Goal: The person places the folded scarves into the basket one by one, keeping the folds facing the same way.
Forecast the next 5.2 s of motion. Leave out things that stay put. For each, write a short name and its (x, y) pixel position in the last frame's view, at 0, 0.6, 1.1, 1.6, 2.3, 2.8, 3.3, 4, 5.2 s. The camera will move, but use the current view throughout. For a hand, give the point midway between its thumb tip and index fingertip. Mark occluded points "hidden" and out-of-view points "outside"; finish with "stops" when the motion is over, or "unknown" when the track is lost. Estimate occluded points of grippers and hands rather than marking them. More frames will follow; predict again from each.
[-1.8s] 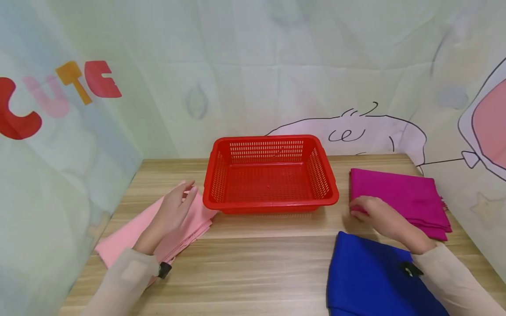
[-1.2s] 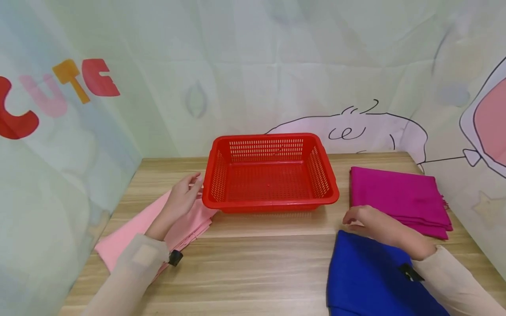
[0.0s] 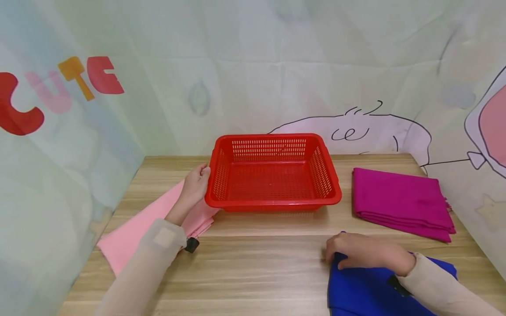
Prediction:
folded blue scarf: (385, 281) (385, 280) (385, 280) (385, 280) (386, 280) (385, 280) (384, 280) (380, 278) (372, 277)

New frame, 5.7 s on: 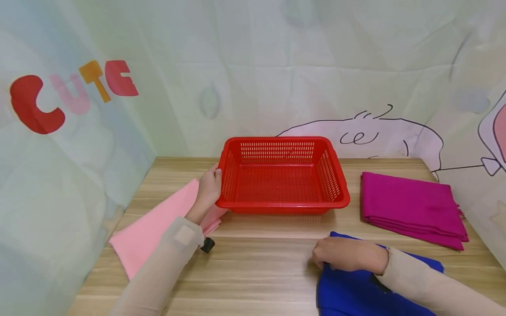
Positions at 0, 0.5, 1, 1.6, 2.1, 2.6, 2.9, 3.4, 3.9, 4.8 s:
folded blue scarf: (375, 281) (368, 280) (362, 279) (356, 278) (351, 277) (349, 277) (347, 275) (343, 275) (338, 274) (330, 272)
right hand: (317, 267) (312, 264) (306, 262) (300, 261) (294, 261) (290, 261) (289, 261) (286, 262) (281, 262) (274, 261)

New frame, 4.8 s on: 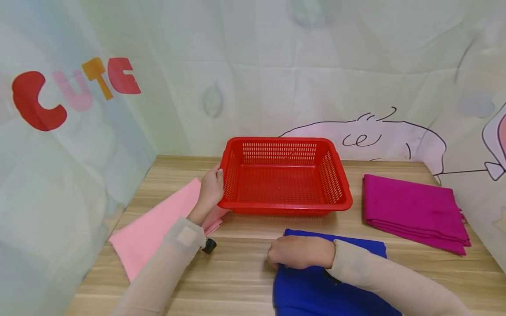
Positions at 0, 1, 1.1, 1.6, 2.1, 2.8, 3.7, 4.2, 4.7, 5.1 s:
folded blue scarf: (332, 275) (326, 274) (325, 274) (321, 274) (317, 273) (311, 272) (306, 272) (303, 272) (300, 271) (298, 270)
right hand: (275, 262) (268, 261) (268, 261) (264, 262) (260, 262) (253, 263) (247, 264) (246, 265) (244, 263) (240, 263)

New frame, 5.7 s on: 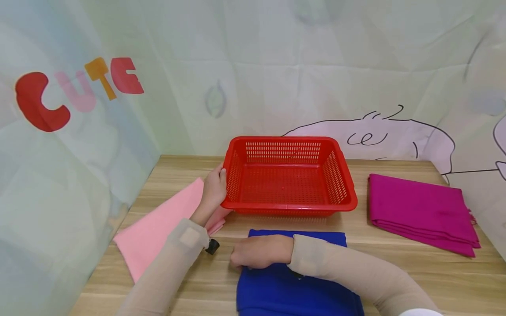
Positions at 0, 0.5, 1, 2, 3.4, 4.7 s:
left hand: (217, 165) (217, 165) (216, 164) (209, 172) (214, 201) (234, 231)
right hand: (240, 264) (239, 266) (235, 265) (255, 250) (322, 249) (336, 262)

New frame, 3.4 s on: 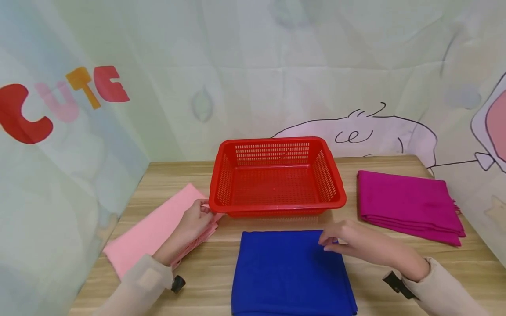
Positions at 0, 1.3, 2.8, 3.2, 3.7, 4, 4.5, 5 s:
left hand: (205, 206) (227, 235) (234, 246) stops
right hand: (313, 247) (328, 259) (328, 261) (327, 258) stops

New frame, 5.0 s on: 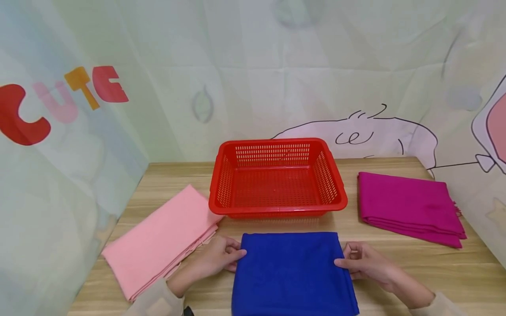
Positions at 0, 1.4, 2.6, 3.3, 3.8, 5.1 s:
folded blue scarf: (293, 273) (293, 274) (294, 271) (295, 272) (296, 271) (295, 263)
left hand: (238, 250) (239, 255) (239, 253) (238, 253) (237, 252) (232, 240)
right hand: (330, 258) (328, 262) (330, 260) (337, 258) (343, 259) (350, 248)

